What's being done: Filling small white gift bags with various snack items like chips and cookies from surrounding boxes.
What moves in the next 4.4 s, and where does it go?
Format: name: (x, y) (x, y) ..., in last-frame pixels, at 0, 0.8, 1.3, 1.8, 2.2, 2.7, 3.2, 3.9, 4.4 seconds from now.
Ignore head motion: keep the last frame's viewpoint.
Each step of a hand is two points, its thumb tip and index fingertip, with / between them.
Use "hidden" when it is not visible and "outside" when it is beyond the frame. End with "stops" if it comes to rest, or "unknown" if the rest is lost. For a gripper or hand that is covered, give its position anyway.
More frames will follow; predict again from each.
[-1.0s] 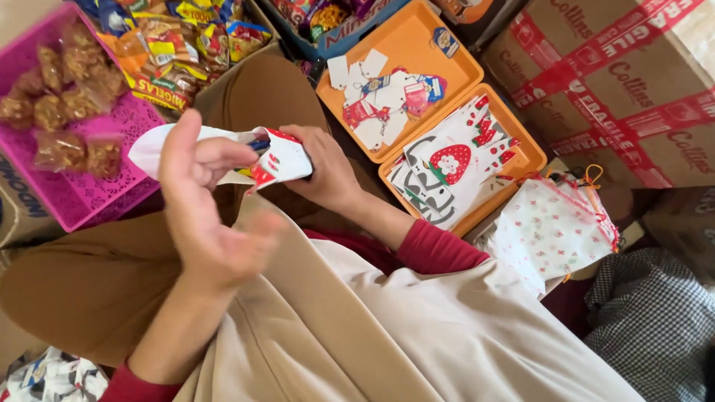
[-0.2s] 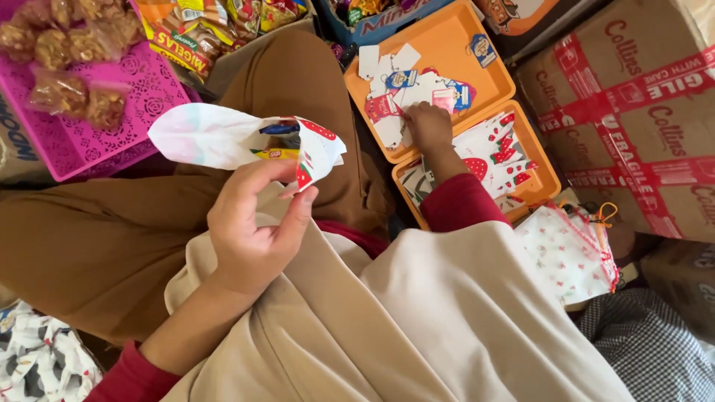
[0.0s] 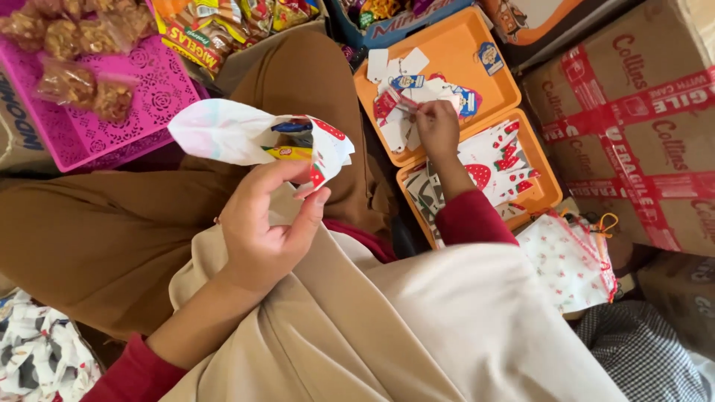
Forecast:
white strawberry-print gift bag: (279, 141) (241, 169) (242, 162) (252, 169) (273, 159) (288, 168) (282, 159) (296, 167) (318, 206)
small paper gift tag with loop: (407, 104) (376, 160) (317, 142) (294, 181) (296, 182) (304, 187) hidden hidden hidden
left hand: (325, 187)/(303, 162) (311, 207)/(311, 201) (287, 207)/(291, 193) (284, 191)/(267, 199) (222, 181)/(158, 121) (270, 171)/(276, 129) (261, 154)/(280, 138) (274, 167)/(285, 138) (307, 183)/(311, 150)
right hand: (418, 113)/(422, 112) (416, 162)/(400, 122) (327, 184)/(313, 173) (323, 183)/(324, 180) (322, 186)/(321, 157) (355, 131)/(333, 135) (310, 163)/(313, 157) (348, 162)/(325, 154) (325, 167)/(323, 163)

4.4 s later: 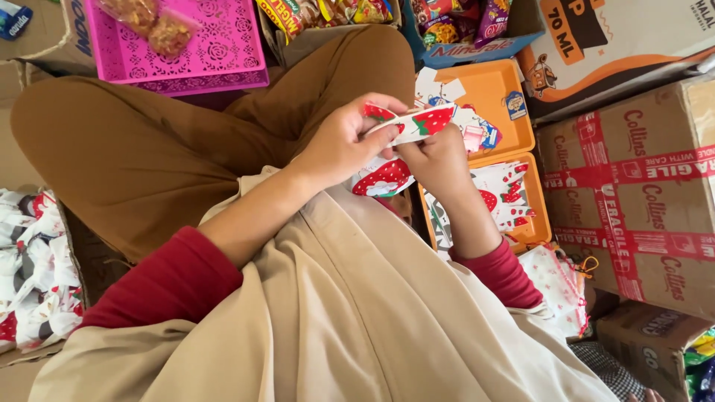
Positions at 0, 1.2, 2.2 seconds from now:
white strawberry-print gift bag: (387, 162) (374, 154) (272, 104)
left hand: (395, 133)/(408, 106) (360, 102)/(366, 105) (286, 120)/(251, 43)
right hand: (398, 133)/(396, 129) (393, 139)/(392, 138) (367, 97)/(369, 69)

